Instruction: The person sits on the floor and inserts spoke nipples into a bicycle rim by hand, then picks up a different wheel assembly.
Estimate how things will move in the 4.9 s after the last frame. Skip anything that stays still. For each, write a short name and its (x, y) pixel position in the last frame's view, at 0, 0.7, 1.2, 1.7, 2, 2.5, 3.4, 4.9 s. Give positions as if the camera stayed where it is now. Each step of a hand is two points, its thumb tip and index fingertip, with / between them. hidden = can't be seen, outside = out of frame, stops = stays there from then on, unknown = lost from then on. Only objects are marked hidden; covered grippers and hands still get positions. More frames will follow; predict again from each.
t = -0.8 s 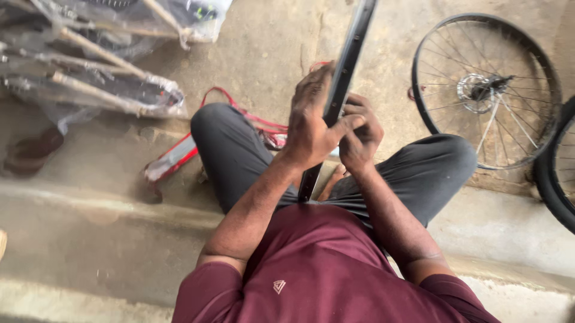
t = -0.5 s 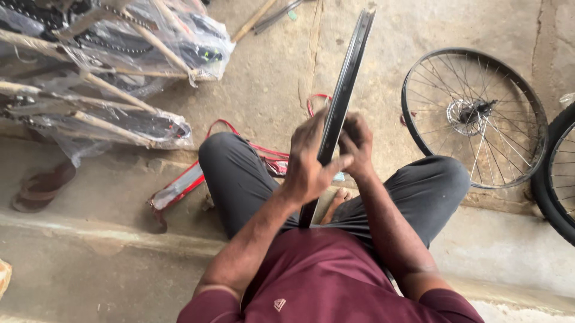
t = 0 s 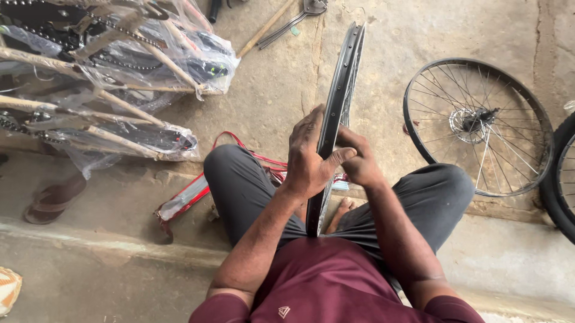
left hand: (353, 152)/(319, 106) (354, 156)/(324, 110) (353, 157)/(328, 110) (354, 156)/(333, 117) (352, 153)/(331, 112) (343, 164)/(320, 124) (348, 137)/(325, 101) (344, 153)/(315, 112)
right hand: (330, 147)/(325, 126) (330, 150)/(330, 131) (335, 156)/(320, 145) (329, 154)/(324, 141) (333, 139)/(327, 136) (332, 135)/(335, 129) (328, 135)/(328, 126) (334, 128)/(331, 118)

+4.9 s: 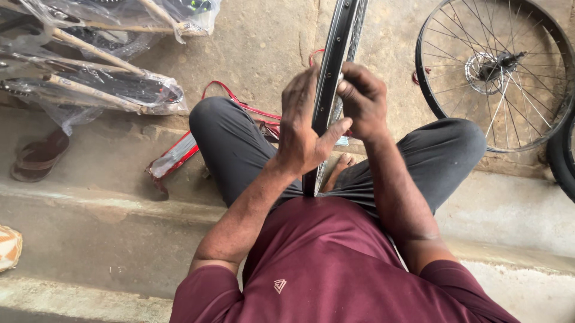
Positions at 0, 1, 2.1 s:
left hand: (349, 119)/(315, 67) (357, 108)/(321, 56) (358, 106)/(324, 53)
right hand: (338, 86)/(334, 72) (336, 103)/(326, 84) (336, 97)/(336, 89)

